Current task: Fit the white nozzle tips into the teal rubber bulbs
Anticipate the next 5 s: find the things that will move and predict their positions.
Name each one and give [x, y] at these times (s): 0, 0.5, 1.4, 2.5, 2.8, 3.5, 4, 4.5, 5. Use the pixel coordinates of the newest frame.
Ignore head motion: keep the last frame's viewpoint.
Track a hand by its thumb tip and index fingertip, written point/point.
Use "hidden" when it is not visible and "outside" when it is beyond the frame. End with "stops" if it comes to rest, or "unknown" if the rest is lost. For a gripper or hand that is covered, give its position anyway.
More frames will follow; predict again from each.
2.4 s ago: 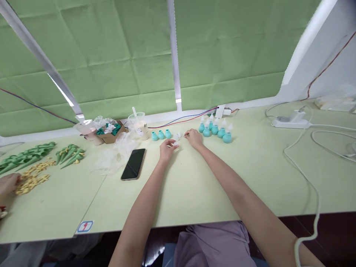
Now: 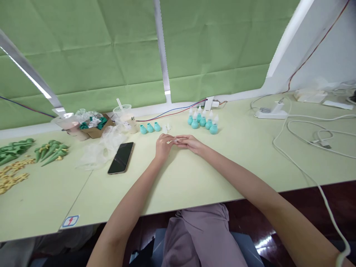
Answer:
white plastic nozzle: [175, 140] [176, 140] [176, 139] [177, 139] [175, 136] [160, 135] stops
left hand: [175, 141]/[177, 140] [176, 140]/[180, 141] [177, 139]/[178, 139] [177, 139]/[178, 138] [176, 137]/[176, 133] [162, 136]/[163, 133] [161, 137]/[163, 134] stops
right hand: [176, 141]/[175, 138] [178, 141]/[176, 139] [178, 139]/[176, 140] [177, 140]/[176, 139] [178, 135]/[174, 136] [191, 135]/[190, 132] [183, 131]/[181, 129] [176, 129]/[175, 130] [171, 127]/[167, 123]

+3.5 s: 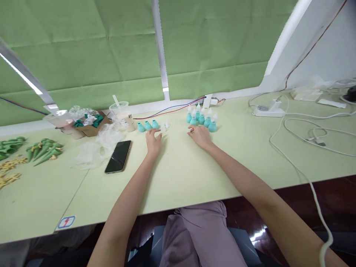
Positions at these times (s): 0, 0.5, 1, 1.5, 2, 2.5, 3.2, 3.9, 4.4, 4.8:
white plastic nozzle: [159, 133] [158, 135] [159, 135] [160, 135] [159, 135] [160, 134] [166, 132] [173, 136] stops
left hand: [161, 134]/[161, 131] [160, 135]/[162, 132] [160, 135]/[162, 133] [160, 135]/[163, 133] [160, 136]/[163, 133] [161, 136]/[162, 133] [168, 133]/[168, 129] [173, 135]/[176, 135] stops
right hand: [189, 133]/[188, 130] [181, 129]/[179, 127] [174, 127]/[174, 128] [170, 125]/[165, 121] [166, 128]/[163, 127] [166, 130]/[165, 131] [174, 135]/[174, 134] [175, 132]/[175, 133] [174, 134]/[175, 134] [174, 137]/[175, 135]

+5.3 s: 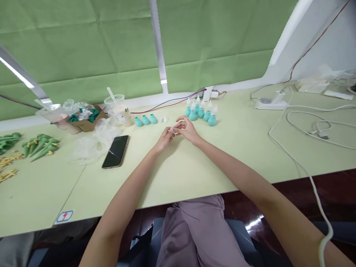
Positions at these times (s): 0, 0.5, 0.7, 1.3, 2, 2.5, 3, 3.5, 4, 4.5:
right hand: [172, 130]/[176, 122] [171, 131]/[178, 125] [172, 130]/[178, 124] [184, 120]/[183, 119] [178, 127]/[178, 124] [175, 126]/[176, 126] [175, 129]/[177, 128] [175, 131]/[178, 130] [175, 131]/[177, 129] [174, 129]/[173, 128]

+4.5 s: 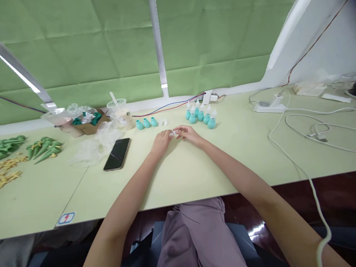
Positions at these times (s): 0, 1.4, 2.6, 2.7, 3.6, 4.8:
teal rubber bulb: [140, 125] [140, 125] [140, 125] [140, 125] [138, 125] [166, 137]
left hand: [173, 136]/[172, 134] [171, 135]/[171, 136] [172, 137]/[172, 135] [173, 138]/[172, 136] [139, 125]/[137, 124] [171, 137]/[170, 134]

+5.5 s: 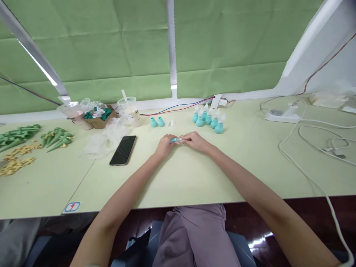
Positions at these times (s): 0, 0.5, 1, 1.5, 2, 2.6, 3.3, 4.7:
teal rubber bulb: [174, 140] [175, 140] [175, 136] [178, 134] [192, 129] [192, 129] [197, 126] [204, 125]
white plastic nozzle: [180, 139] [181, 140] [183, 132] [180, 125] [194, 120] [193, 119] [196, 117] [206, 117]
left hand: [179, 143]/[178, 139] [179, 143]/[180, 139] [179, 135]/[178, 127] [177, 131]/[172, 124] [159, 127]/[159, 130] [160, 130]/[159, 133] [164, 133]/[164, 133] [165, 135]/[166, 136]
right hand: [181, 141]/[179, 143] [182, 141]/[178, 141] [183, 136]/[182, 123] [176, 137]/[174, 129] [189, 129]/[190, 130] [190, 130]/[191, 130] [194, 128]/[196, 125] [202, 126]/[210, 119]

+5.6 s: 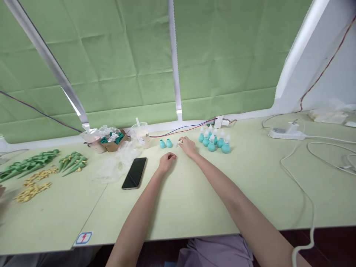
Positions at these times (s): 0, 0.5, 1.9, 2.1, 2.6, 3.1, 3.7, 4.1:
white plastic nozzle: [180, 142] [174, 154] [176, 153] [177, 153] [176, 154] [177, 154] [178, 155] [185, 160]
left hand: [174, 156]/[176, 157] [174, 152]/[176, 155] [178, 154]/[177, 153] [178, 155]/[177, 153] [178, 155]/[177, 154] [179, 156]/[178, 154] [179, 156]/[179, 155] [188, 162]/[186, 160]
right hand: [180, 144]/[179, 141] [175, 154]/[178, 155] [184, 145]/[182, 144] [183, 146]/[181, 145] [185, 144]/[182, 145] [187, 144]/[184, 144] [180, 144]/[180, 144] [188, 155]/[188, 157]

